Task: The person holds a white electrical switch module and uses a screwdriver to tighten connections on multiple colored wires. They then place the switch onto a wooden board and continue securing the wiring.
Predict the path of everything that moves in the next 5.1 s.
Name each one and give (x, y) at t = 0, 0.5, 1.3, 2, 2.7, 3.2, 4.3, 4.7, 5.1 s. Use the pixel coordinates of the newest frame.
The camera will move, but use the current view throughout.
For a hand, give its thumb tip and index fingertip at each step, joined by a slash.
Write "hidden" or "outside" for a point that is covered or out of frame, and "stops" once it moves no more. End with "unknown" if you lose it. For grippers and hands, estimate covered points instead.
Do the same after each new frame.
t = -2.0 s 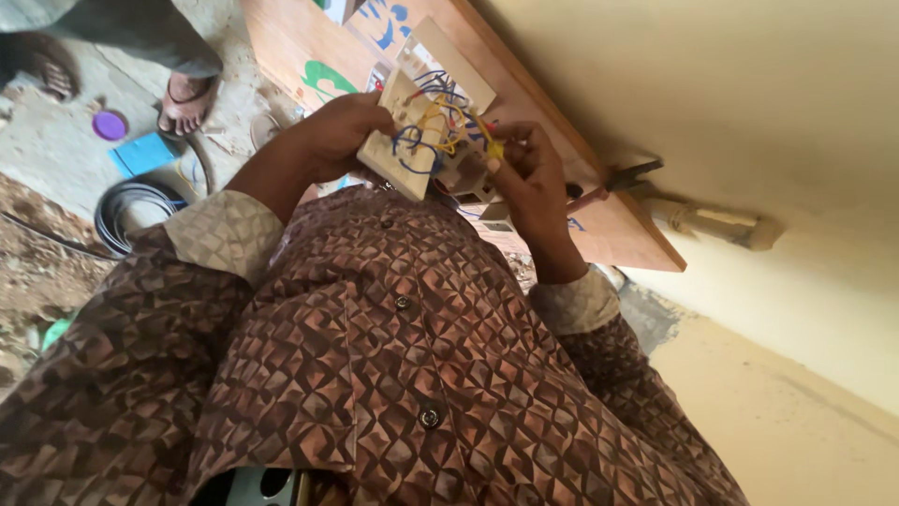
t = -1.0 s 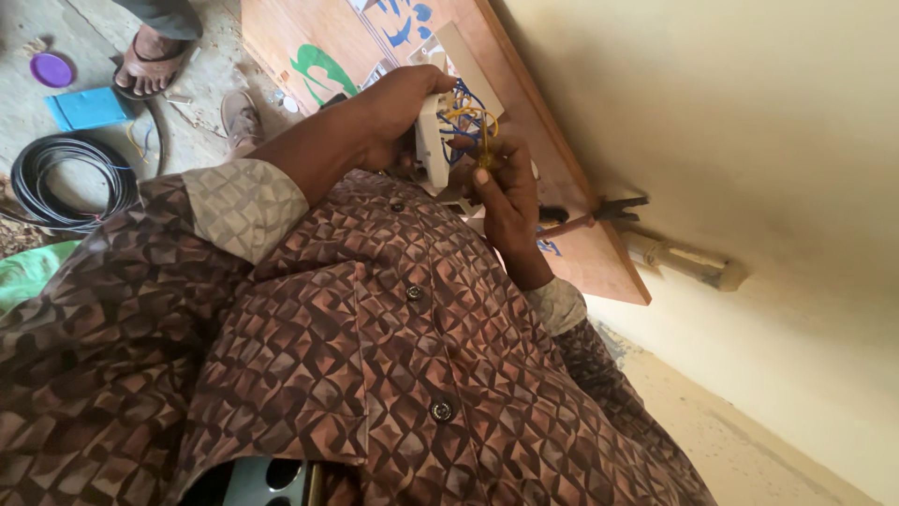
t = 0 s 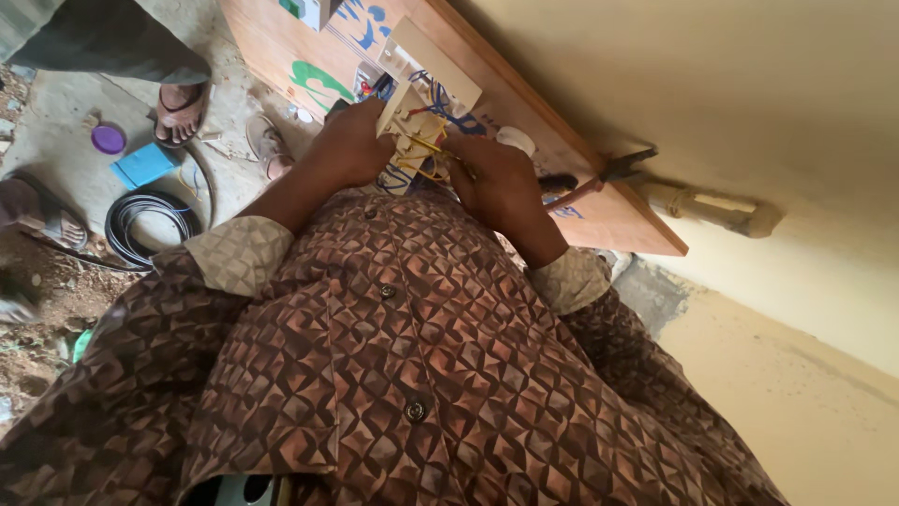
yellow screwdriver: (447, 155) (445, 158) (425, 155) (422, 169) (400, 163) (398, 168) (440, 124) (439, 118) (445, 117)
left hand: (391, 139)/(382, 121) (396, 140)/(394, 123) (390, 150)/(376, 128) (379, 158)/(371, 136) (377, 160)/(368, 140) (370, 165)/(361, 144) (382, 124)/(388, 123) stops
right hand: (448, 166)/(443, 143) (449, 169)/(444, 148) (446, 178)/(436, 153) (425, 180)/(429, 170) (424, 188)/(407, 161) (414, 181)/(408, 166) (447, 131)/(448, 111) (446, 124)/(448, 105) (452, 122)/(454, 106)

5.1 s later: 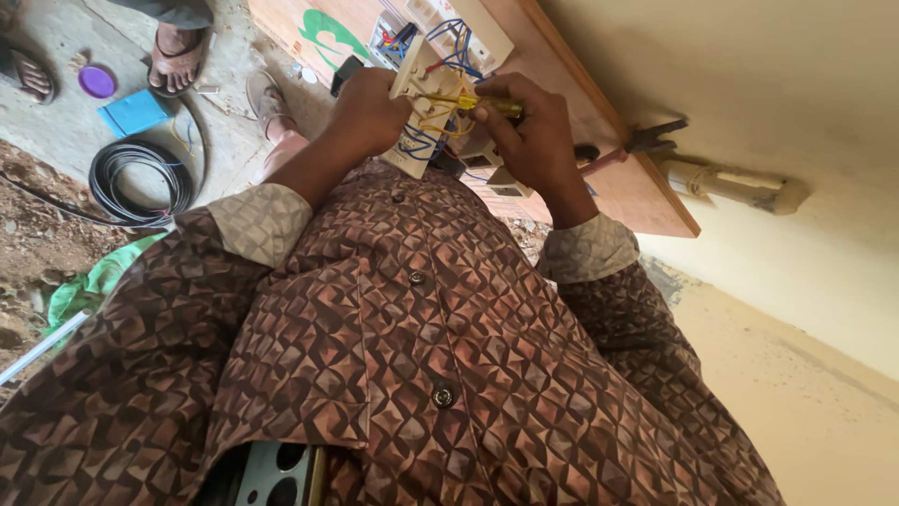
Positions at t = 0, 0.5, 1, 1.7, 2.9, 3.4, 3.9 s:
white switch module with colored wires: (423, 107) (422, 99) (407, 107) (396, 101) (414, 103) stops
yellow screwdriver: (471, 103) (454, 124) (425, 135) (409, 131) (432, 125) (440, 132) (445, 132)
left hand: (406, 100)/(407, 99) (401, 106)/(402, 99) (385, 113)/(384, 100) (371, 114)/(369, 98) (390, 111)/(389, 100) (403, 113)/(392, 105) (406, 113)/(397, 106)
right hand: (477, 108)/(480, 92) (466, 134)/(470, 128) (430, 149)/(440, 147) (415, 135)/(426, 151) (439, 135)/(452, 134) (443, 147)/(454, 131) (440, 143)/(461, 127)

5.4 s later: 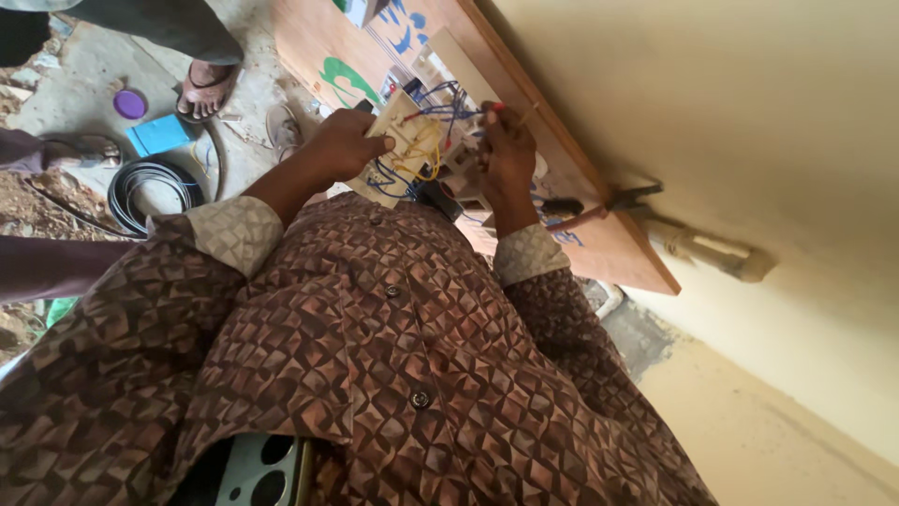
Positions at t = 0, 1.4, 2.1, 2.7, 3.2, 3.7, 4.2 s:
white switch module with colored wires: (398, 148) (409, 156) (409, 155) (402, 153) (404, 150) (424, 147) (428, 162)
yellow screwdriver: (486, 143) (437, 130) (443, 135) (425, 148) (432, 140) hidden hidden
blue wire with red tip: (480, 111) (413, 126) (425, 130) (420, 139) (421, 137) (444, 115) hidden
left hand: (391, 145)/(383, 140) (394, 144)/(404, 121) (395, 155)/(386, 136) (385, 153)/(386, 137) (386, 152)/(385, 136) (428, 120)/(436, 103) (437, 132)/(441, 128)
right hand: (488, 113)/(483, 106) (426, 132)/(421, 120) (435, 138)/(429, 120) (429, 154)/(418, 139) (428, 145)/(424, 133) (446, 116)/(444, 113) (449, 165)/(449, 128)

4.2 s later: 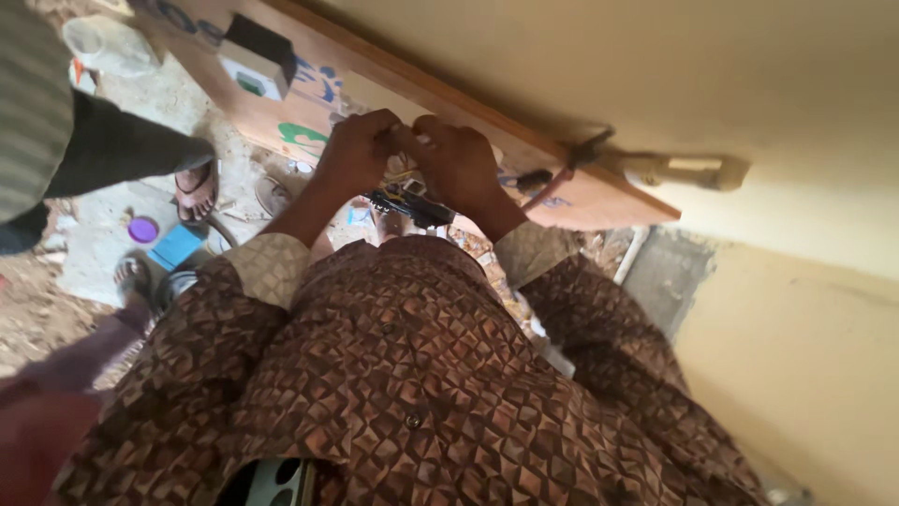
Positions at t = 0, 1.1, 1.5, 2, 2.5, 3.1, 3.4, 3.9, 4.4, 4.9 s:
red-handled wire stripper: (573, 164) (573, 164) (563, 177) (567, 171) (571, 215) (513, 182) (464, 187) (462, 184) (466, 192) (468, 189)
left hand: (396, 137)/(399, 132) (385, 139)/(389, 123) (396, 153)/(399, 149) (390, 158)/(392, 153) (389, 163)/(390, 160) (400, 158)/(404, 153) (402, 159)/(409, 154) (404, 161)/(408, 156) (397, 172)/(417, 151) (402, 169)/(421, 154)
right hand: (416, 163)/(401, 130) (392, 165)/(404, 148) (524, 188)/(540, 189) (540, 190)/(539, 199) (561, 225)/(571, 224) (530, 215)/(516, 170) (512, 226)/(487, 191) (508, 219)/(486, 192) (497, 221)/(501, 185) (507, 230)/(508, 181)

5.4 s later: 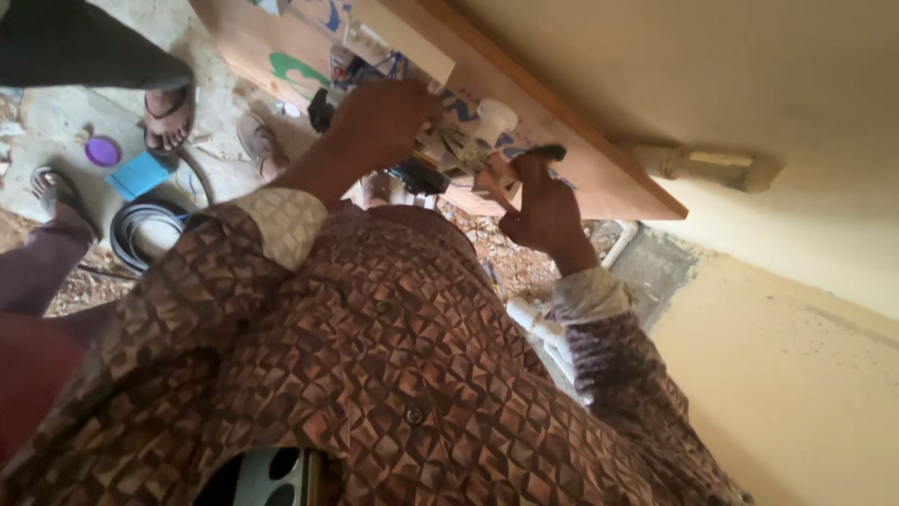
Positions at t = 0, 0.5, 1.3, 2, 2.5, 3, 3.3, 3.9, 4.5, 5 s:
white switch module with colored wires: hidden hidden hidden hidden hidden hidden hidden hidden (423, 114) (409, 128)
yellow screwdriver: hidden hidden hidden hidden hidden hidden hidden (408, 106) (466, 92) (463, 58)
red-handled wire stripper: (480, 164) (480, 171) (483, 162) (478, 198) (648, 201) (623, 172) (617, 172) (651, 164) stops
blue wire with red tip: hidden hidden hidden hidden hidden hidden hidden hidden (430, 89) (432, 54)
left hand: (415, 137)/(431, 117) (414, 146)/(435, 120) (417, 120)/(423, 113) (415, 141)/(432, 126) (417, 120)/(423, 118) (414, 116)/(421, 117) (412, 113)/(417, 109) (389, 70)/(387, 64) (398, 120)/(389, 103) (390, 143)/(384, 132)
right hand: (511, 212)/(517, 164) (509, 227)/(514, 173) (534, 210)/(508, 167) (511, 247)/(488, 235) (590, 193)/(609, 174) (597, 171)/(591, 193) (582, 176)/(587, 205) (402, 96)/(398, 63) (445, 96)/(442, 85) (444, 71)/(438, 52)

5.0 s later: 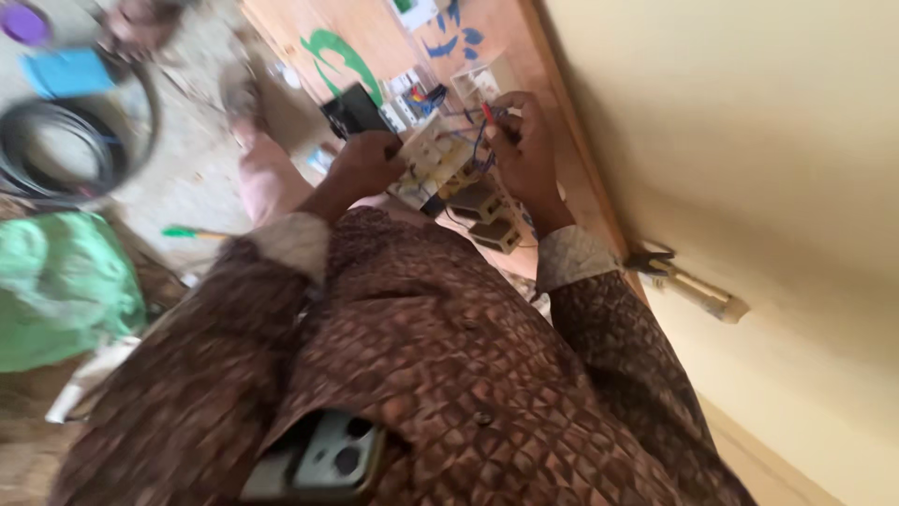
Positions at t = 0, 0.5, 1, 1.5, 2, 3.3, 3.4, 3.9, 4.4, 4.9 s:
white switch module with colored wires: (426, 159) (424, 127) (425, 142) (427, 140) (414, 121) (400, 116) (399, 116) (403, 114) (413, 116) (410, 127)
yellow screwdriver: (507, 129) (475, 104) (459, 117) (457, 129) (463, 130) hidden hidden hidden hidden hidden
blue wire with red tip: (483, 115) (442, 103) (431, 111) (430, 123) (441, 111) hidden hidden hidden hidden hidden
left hand: (406, 166)/(400, 152) (388, 134)/(414, 80) (416, 128)/(419, 113) (420, 125)/(417, 111) (388, 138)/(381, 101) (371, 127)/(375, 99) (369, 125)/(375, 98) (382, 131)/(378, 102) (392, 127)/(389, 98) (396, 135)/(389, 103)
right hand: (488, 132)/(489, 116) (456, 112)/(452, 101) (440, 119)/(438, 109) (435, 133)/(439, 123) (449, 121)/(451, 114) (422, 125)/(423, 115) (423, 126)/(420, 111) (421, 130)/(425, 118) (432, 122)/(429, 110) (433, 126)/(427, 116)

